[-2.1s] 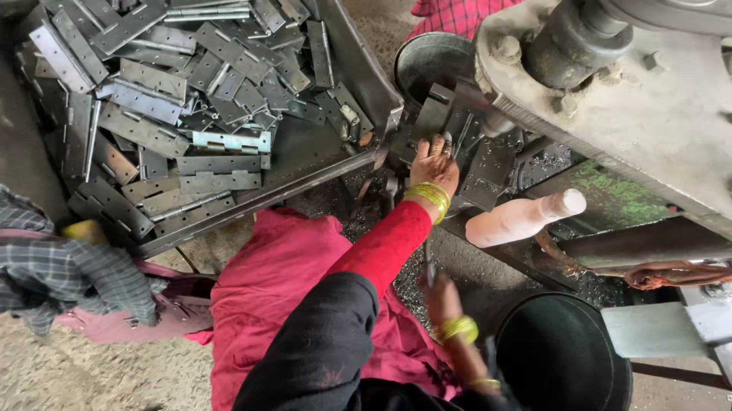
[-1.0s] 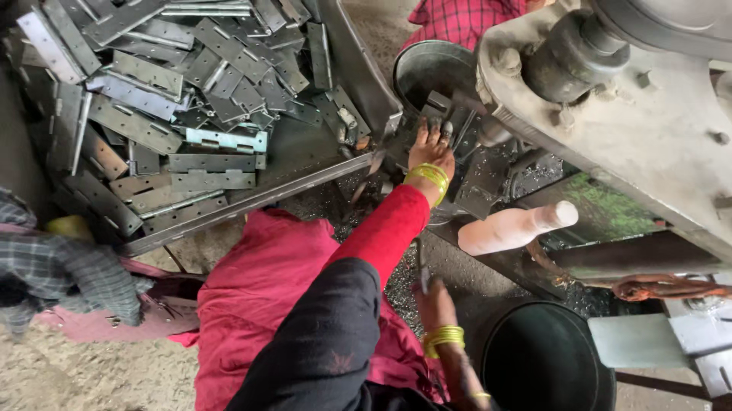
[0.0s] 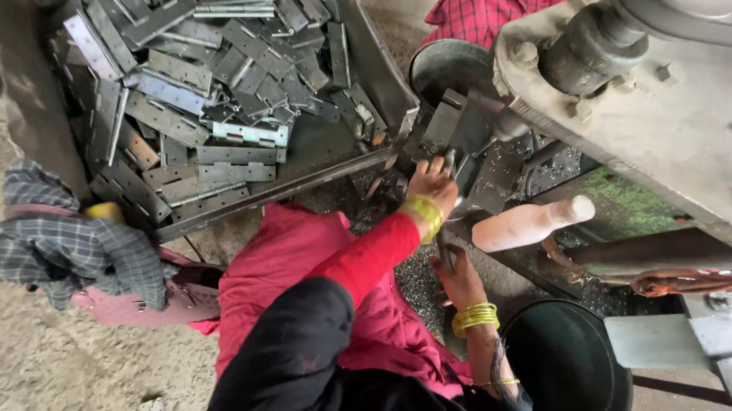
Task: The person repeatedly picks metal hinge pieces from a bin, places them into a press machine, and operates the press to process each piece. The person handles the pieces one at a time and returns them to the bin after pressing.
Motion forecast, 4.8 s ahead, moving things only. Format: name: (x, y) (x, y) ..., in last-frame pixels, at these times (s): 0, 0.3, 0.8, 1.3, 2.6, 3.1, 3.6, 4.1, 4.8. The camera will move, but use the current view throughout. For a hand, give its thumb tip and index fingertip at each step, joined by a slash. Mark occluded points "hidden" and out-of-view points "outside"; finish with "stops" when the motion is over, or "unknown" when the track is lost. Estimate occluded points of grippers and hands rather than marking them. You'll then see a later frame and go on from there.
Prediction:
dark steel hinge: (455, 169) (459, 158) (470, 141) (471, 135) (472, 113) (471, 120) stops
grey steel hinge: (237, 163) (237, 163) (237, 163) (237, 163) (237, 163) (237, 163) (232, 157) (229, 170) (335, 160)
metal press lever handle: (445, 253) (431, 266) (437, 264) (435, 265) (434, 260) (446, 247) (441, 256) (444, 248) (441, 244)
left hand: (445, 197)/(442, 190) (443, 191)/(444, 183) (454, 174)/(452, 170) (454, 170)/(450, 168) (466, 154)/(464, 143) (205, 158)/(209, 145) (262, 152)/(260, 139) (232, 162)/(216, 147) (330, 142)/(322, 129)
right hand: (437, 266)/(450, 253) (422, 280)/(432, 284) (426, 274)/(436, 278) (427, 280)/(437, 283) (424, 275)/(432, 279) (462, 238)/(477, 226) (450, 251)/(462, 243) (454, 246)/(465, 239) (443, 249)/(460, 239)

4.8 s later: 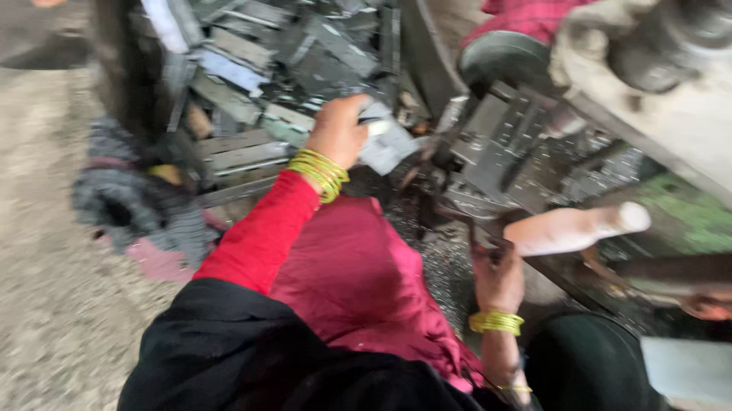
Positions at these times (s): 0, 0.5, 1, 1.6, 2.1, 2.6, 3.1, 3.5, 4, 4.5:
grey steel hinge: (385, 142) (504, 169) (504, 158) (512, 145) (516, 136) (513, 116) (508, 147) (531, 170) (505, 161) (512, 152)
metal press lever handle: (476, 245) (480, 249) (462, 262) (473, 260) (462, 267) (458, 259) (478, 253) (480, 274) (478, 254) (477, 254)
left hand: (376, 128)/(371, 114) (488, 211)/(477, 195) (482, 191)/(482, 183) (496, 171)/(495, 168) (498, 182)/(501, 170) (509, 153)/(511, 137) (483, 190)/(491, 166) (539, 186)/(544, 178) (494, 190)/(490, 182) (499, 177)/(494, 173)
right hand: (477, 251)/(496, 243) (473, 260)/(487, 251) (450, 278)/(461, 283) (462, 280)/(472, 286) (453, 278)/(459, 283) (447, 278)/(454, 281) (485, 258)/(506, 252) (489, 256)/(513, 248) (468, 263)/(487, 259) (466, 280)/(476, 288)

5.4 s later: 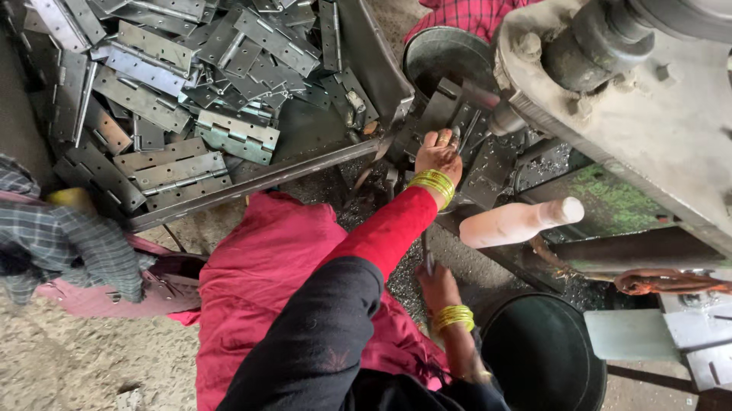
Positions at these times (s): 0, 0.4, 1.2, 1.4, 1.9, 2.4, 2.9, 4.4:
grey steel hinge: (464, 131) (470, 121) (470, 133) (488, 125) stops
greenish shiny steel hinge: (237, 136) (237, 136) (237, 136) (237, 136) (237, 136) (237, 136) (251, 127) (334, 172)
metal press lever handle: (428, 253) (431, 253) (419, 267) (448, 274) (476, 246) (476, 246) (476, 246) (464, 279)
pale pink plastic bottle: (517, 223) (517, 223) (517, 223) (517, 223) (529, 224) (547, 221) stops
left hand: (450, 156)/(447, 150) (457, 151)/(453, 145) (430, 165)/(447, 143) (352, 197)/(371, 172) (214, 267)/(207, 248) (248, 237)/(249, 210) (275, 160)/(274, 140) (314, 172)/(309, 143)
right hand: (415, 271)/(422, 280) (423, 275)/(426, 277) (415, 277)/(420, 282) (460, 262)/(445, 269) (511, 224)/(508, 223) (533, 253)/(549, 247) (509, 257)/(503, 242) (484, 299)/(481, 283)

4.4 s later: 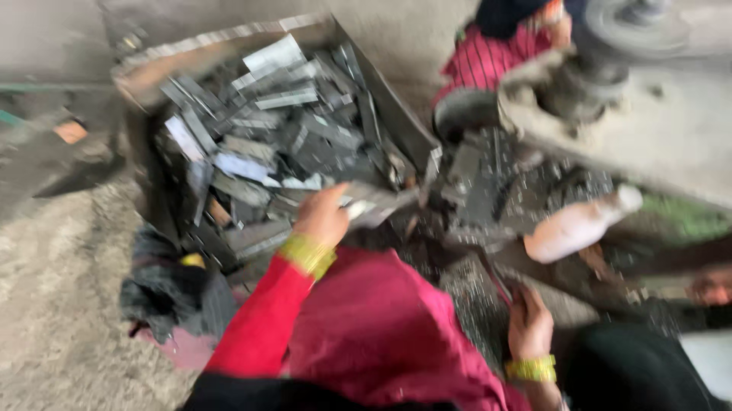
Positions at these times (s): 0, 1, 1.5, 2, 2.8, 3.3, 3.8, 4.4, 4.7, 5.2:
greenish shiny steel hinge: (368, 203) (475, 195) (476, 181) (473, 193) (481, 162) (483, 158) (487, 148) (465, 222) (481, 193) (477, 192)
metal press lever handle: (499, 283) (466, 293) (464, 290) (466, 291) (469, 283) (473, 284) (467, 287) (473, 281) (490, 275) (478, 280)
left hand: (353, 206)/(347, 185) (470, 222)/(461, 216) (454, 226)/(458, 216) (461, 212)/(461, 212) (469, 198)/(468, 194) (471, 185)/(469, 177) (475, 167)/(473, 159) (458, 229)/(465, 223) (488, 216)/(483, 218) (466, 215)/(466, 211)
right hand: (521, 299)/(515, 284) (456, 308)/(468, 313) (459, 299)/(468, 305) (464, 305)/(474, 312) (461, 300)/(474, 307) (465, 307)/(477, 312) (467, 309)/(474, 309) (481, 275)/(508, 262) (480, 278)/(498, 265) (470, 293)/(483, 287)

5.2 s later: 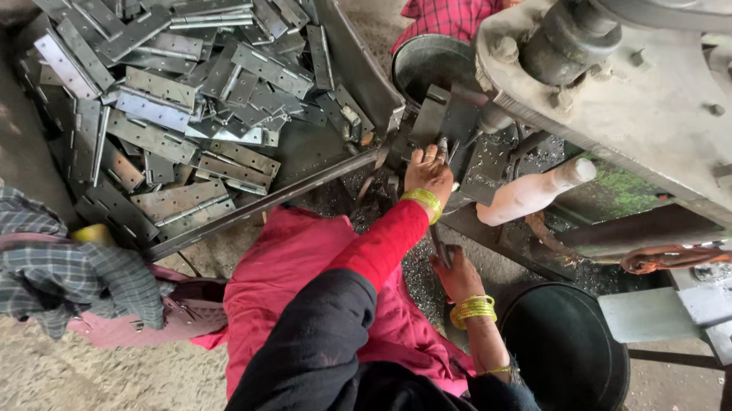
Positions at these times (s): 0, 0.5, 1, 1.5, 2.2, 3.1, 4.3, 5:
greenish shiny steel hinge: (452, 155) (454, 142) (455, 144) (454, 134) (461, 121) (460, 130) hidden hidden
dull steel hinge: (233, 175) (233, 175) (233, 175) (233, 175) (233, 175) (233, 175) (231, 167) (380, 215)
metal press lever handle: (441, 248) (438, 242) (435, 248) (425, 255) (436, 246) (433, 257) (469, 252) (469, 252)
left hand: (438, 179)/(437, 175) (436, 170)/(438, 169) (440, 157)/(437, 154) (447, 154)/(448, 156) (444, 144)/(444, 135) (446, 164)/(447, 158) (250, 197)/(259, 181) (378, 214)/(376, 201)
right hand: (433, 261)/(446, 254) (432, 263)/(443, 268) (424, 268)/(436, 273) (424, 267)/(434, 270) (429, 268)/(440, 269) (434, 276)/(456, 270) (495, 241)/(494, 231) (386, 251)/(390, 227)

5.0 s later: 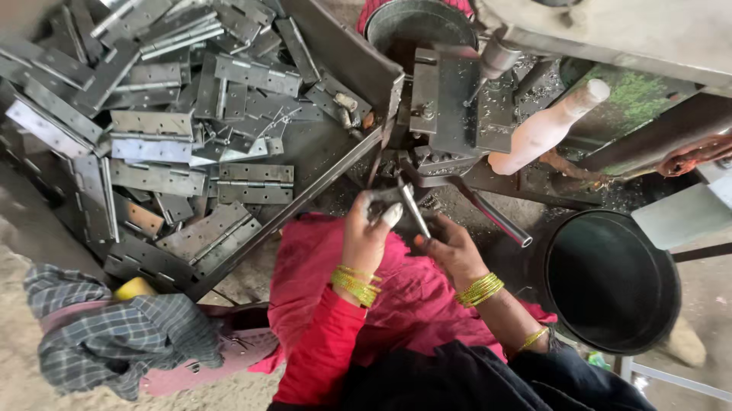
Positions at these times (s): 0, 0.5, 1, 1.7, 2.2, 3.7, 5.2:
dull steel hinge: (403, 205) (437, 212) (448, 191) (437, 132) (442, 128) (441, 89) (443, 132)
metal press lever handle: (498, 219) (498, 219) (480, 217) (457, 213) (449, 238) (451, 242) (459, 231)
left hand: (400, 205)/(393, 193) (435, 217)/(433, 208) (436, 197)/(424, 174) (437, 153)/(431, 151) (437, 162)/(432, 147) (433, 120)/(431, 104) (439, 158)/(435, 158)
right hand: (417, 241)/(414, 216) (466, 241)/(455, 224) (472, 211)/(479, 199) (458, 232)/(463, 211) (442, 256)/(453, 257) (449, 258)/(462, 260) (453, 241)/(464, 230)

